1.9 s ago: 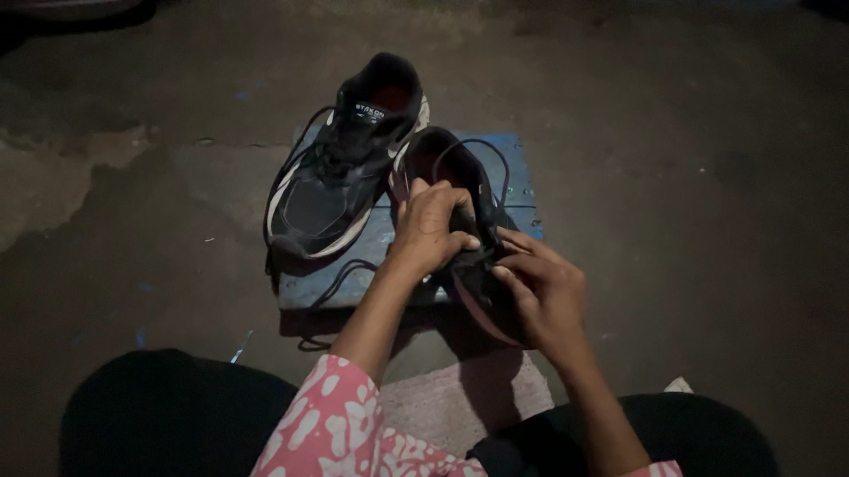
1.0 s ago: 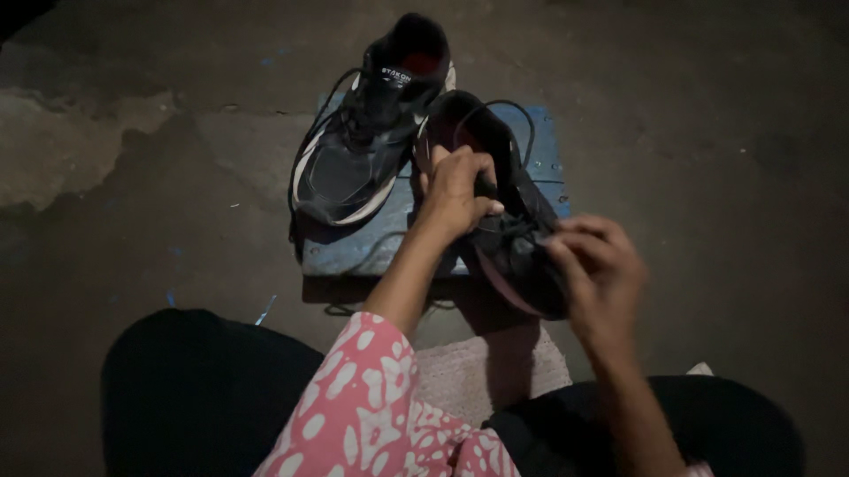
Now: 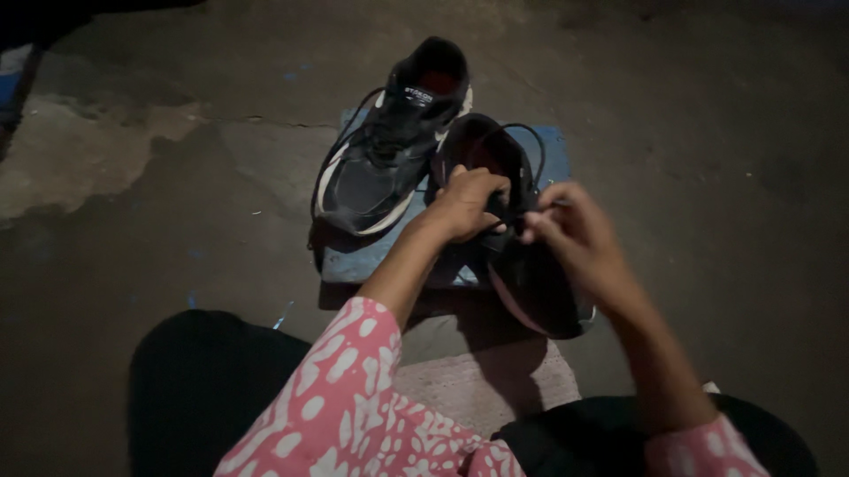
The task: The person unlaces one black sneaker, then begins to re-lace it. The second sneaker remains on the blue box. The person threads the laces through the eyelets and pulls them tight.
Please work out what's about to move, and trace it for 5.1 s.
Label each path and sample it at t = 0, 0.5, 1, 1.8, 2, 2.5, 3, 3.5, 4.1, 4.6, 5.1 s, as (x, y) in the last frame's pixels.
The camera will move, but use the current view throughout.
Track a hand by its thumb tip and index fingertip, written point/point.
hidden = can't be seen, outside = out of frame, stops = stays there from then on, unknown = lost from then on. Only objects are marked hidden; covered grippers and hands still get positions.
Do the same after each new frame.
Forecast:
black shoelace: (523, 217) (556, 147) (513, 232) (542, 257) (524, 238) (537, 252) (541, 246) (522, 241) (557, 248) (560, 258) (533, 237)
right hand: (535, 216)/(539, 202) (596, 32)/outside (511, 246)/(519, 227) (547, 285)/(549, 298) (512, 256)/(531, 263) (571, 262)/(567, 276) (559, 233)/(566, 271) (496, 240)/(520, 270) (610, 255)/(617, 292) (646, 223)/(614, 293) (501, 252)/(516, 264)

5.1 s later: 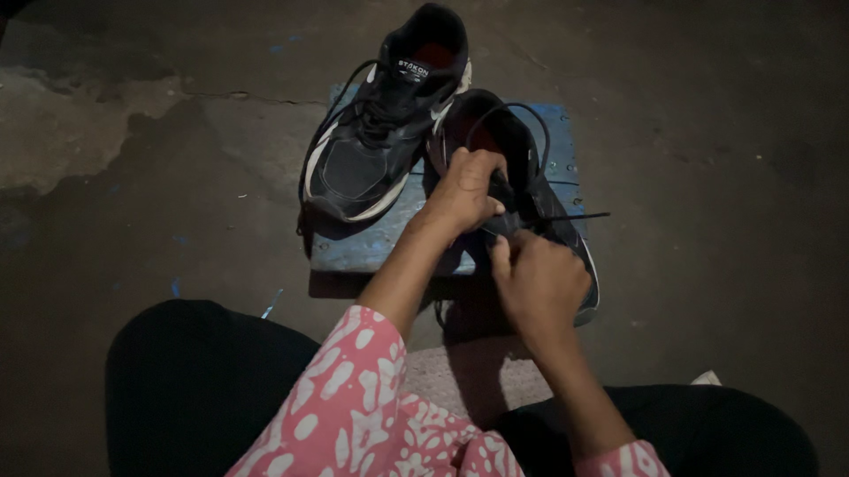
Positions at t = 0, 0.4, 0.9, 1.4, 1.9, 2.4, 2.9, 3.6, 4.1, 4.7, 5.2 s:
black shoelace: (531, 225) (514, 261) (548, 253) (545, 247) (673, 122) (571, 155) (553, 184) (548, 207) (546, 199) (543, 199) (547, 224)
left hand: (499, 212)/(503, 179) (498, 212)/(502, 172) (501, 210)/(506, 174) (501, 209)/(508, 175) (497, 214)/(506, 179) (497, 211)/(502, 176) (504, 217)/(504, 179) (502, 233)/(502, 172) (504, 235)/(505, 176) (501, 232)/(500, 192) (507, 226)/(511, 176)
right hand: (497, 240)/(512, 252) (511, 294)/(507, 325) (581, 281)/(561, 266) (559, 260)/(561, 271) outside/(806, 1) (596, 135)/(595, 115) (537, 243)/(534, 234) (561, 242)/(548, 243) (557, 221)/(558, 191) (526, 232)/(538, 230) (524, 277)/(553, 275)

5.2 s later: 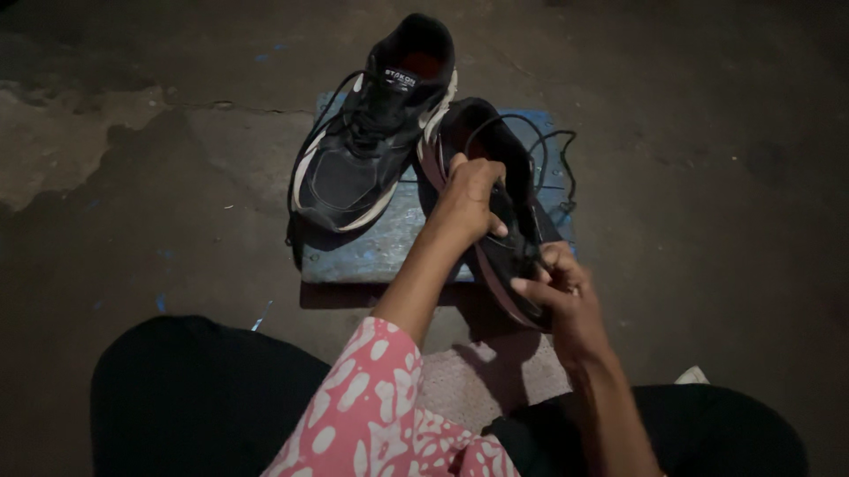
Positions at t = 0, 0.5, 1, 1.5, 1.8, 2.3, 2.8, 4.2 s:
black shoelace: (539, 232) (530, 221) (531, 243) (534, 220) (536, 225) (535, 236) (522, 263) (496, 316)
left hand: (498, 234)/(502, 184) (490, 238)/(494, 183) (489, 217)/(499, 186) (508, 217)/(539, 150) (500, 209)/(542, 160) (501, 202)/(538, 159) (499, 222)/(532, 161) (503, 218)/(532, 160)
right hand: (517, 284)/(545, 282) (522, 231)/(514, 243) (526, 270)/(519, 290) (521, 223)/(531, 248) (523, 234)/(535, 243) (538, 256)/(531, 276) (530, 281)/(538, 313) (497, 407)/(488, 403)

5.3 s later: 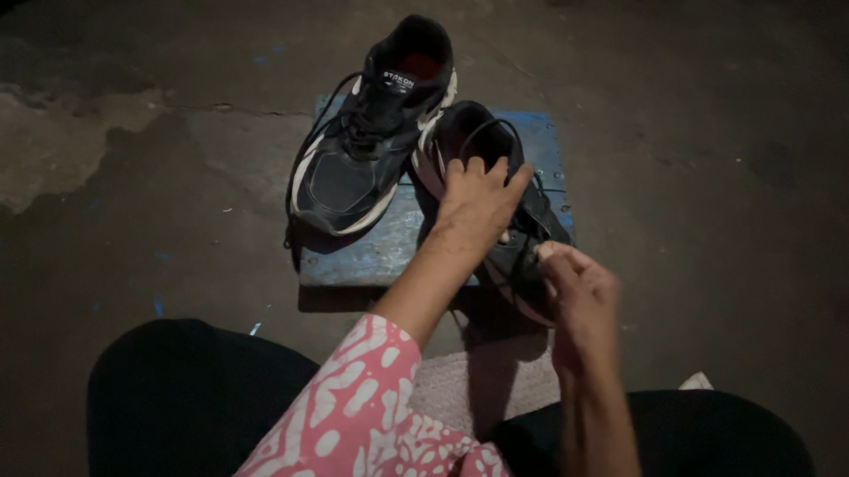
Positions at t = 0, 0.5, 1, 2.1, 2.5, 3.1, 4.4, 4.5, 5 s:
black shoelace: (524, 265) (500, 331) (484, 286) (486, 304) (527, 246) (529, 250) stops
left hand: (501, 211)/(529, 158) (499, 230)/(534, 162) (498, 232)/(538, 148) (503, 230)/(533, 156) (503, 229)/(530, 138) (497, 253)/(506, 159) (513, 238)/(530, 218) (524, 232)/(531, 224) (562, 248)/(537, 237)
right hand: (546, 251)/(535, 255) (522, 347)/(516, 354) (512, 234)/(531, 238) (531, 313)/(518, 330) (565, 247)/(548, 224) (540, 253)/(540, 238) (549, 248)/(545, 236) (556, 239)/(551, 230) (546, 241)/(549, 233)

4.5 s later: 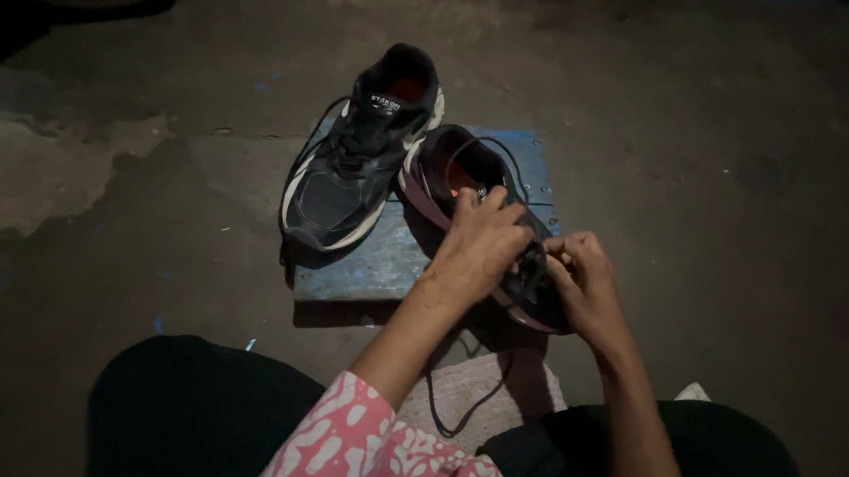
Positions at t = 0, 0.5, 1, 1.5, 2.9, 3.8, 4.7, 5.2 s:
black shoelace: (525, 273) (526, 270) (565, 127) (515, 175) (519, 216) (514, 201) (538, 240) (561, 241)
left hand: (515, 253)/(521, 244) (552, 268)/(527, 257) outside/(560, 13) (558, 93)/(550, 51) (500, 257)/(512, 251) (498, 255)/(503, 249) (498, 245)/(514, 218) (500, 252)/(515, 223)
right hand: (547, 259)/(541, 249) (537, 261)/(540, 253) (522, 264)/(534, 262) (525, 258)/(528, 257) (526, 248)/(549, 253) (503, 91)/(472, 31) (613, 234)/(607, 246) (645, 226)/(630, 239)

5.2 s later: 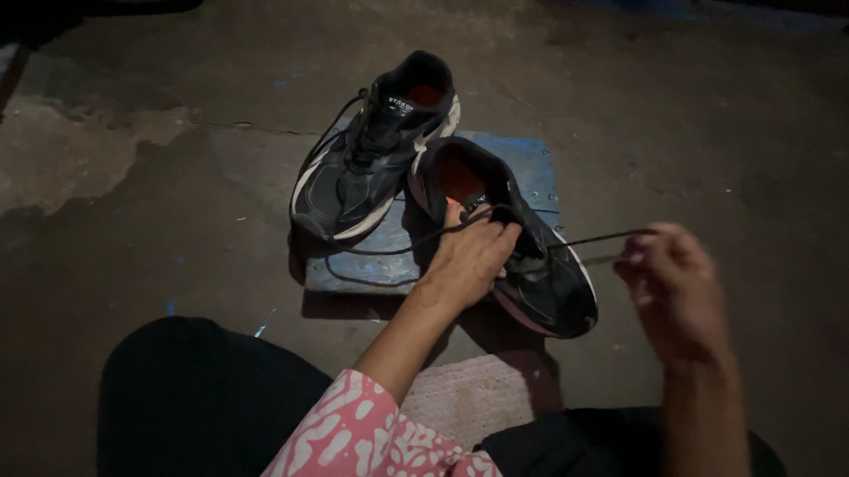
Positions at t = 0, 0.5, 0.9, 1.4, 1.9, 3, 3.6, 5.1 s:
black shoelace: (564, 245) (578, 256) (548, 251) (601, 251) (553, 255) (517, 274) (614, 298) (598, 238)
left hand: (503, 254)/(519, 226) (497, 253)/(514, 229) (501, 250)/(520, 230) (501, 251)/(517, 239) (503, 256)/(517, 237) (507, 259)/(513, 244) stops
right hand: (646, 234)/(631, 246) (603, 229)/(600, 260) (557, 254)/(562, 264) (700, 242)/(679, 277) (559, 268)/(567, 255) (506, 294)/(525, 297) (701, 320)/(673, 349) (628, 245)/(643, 233)

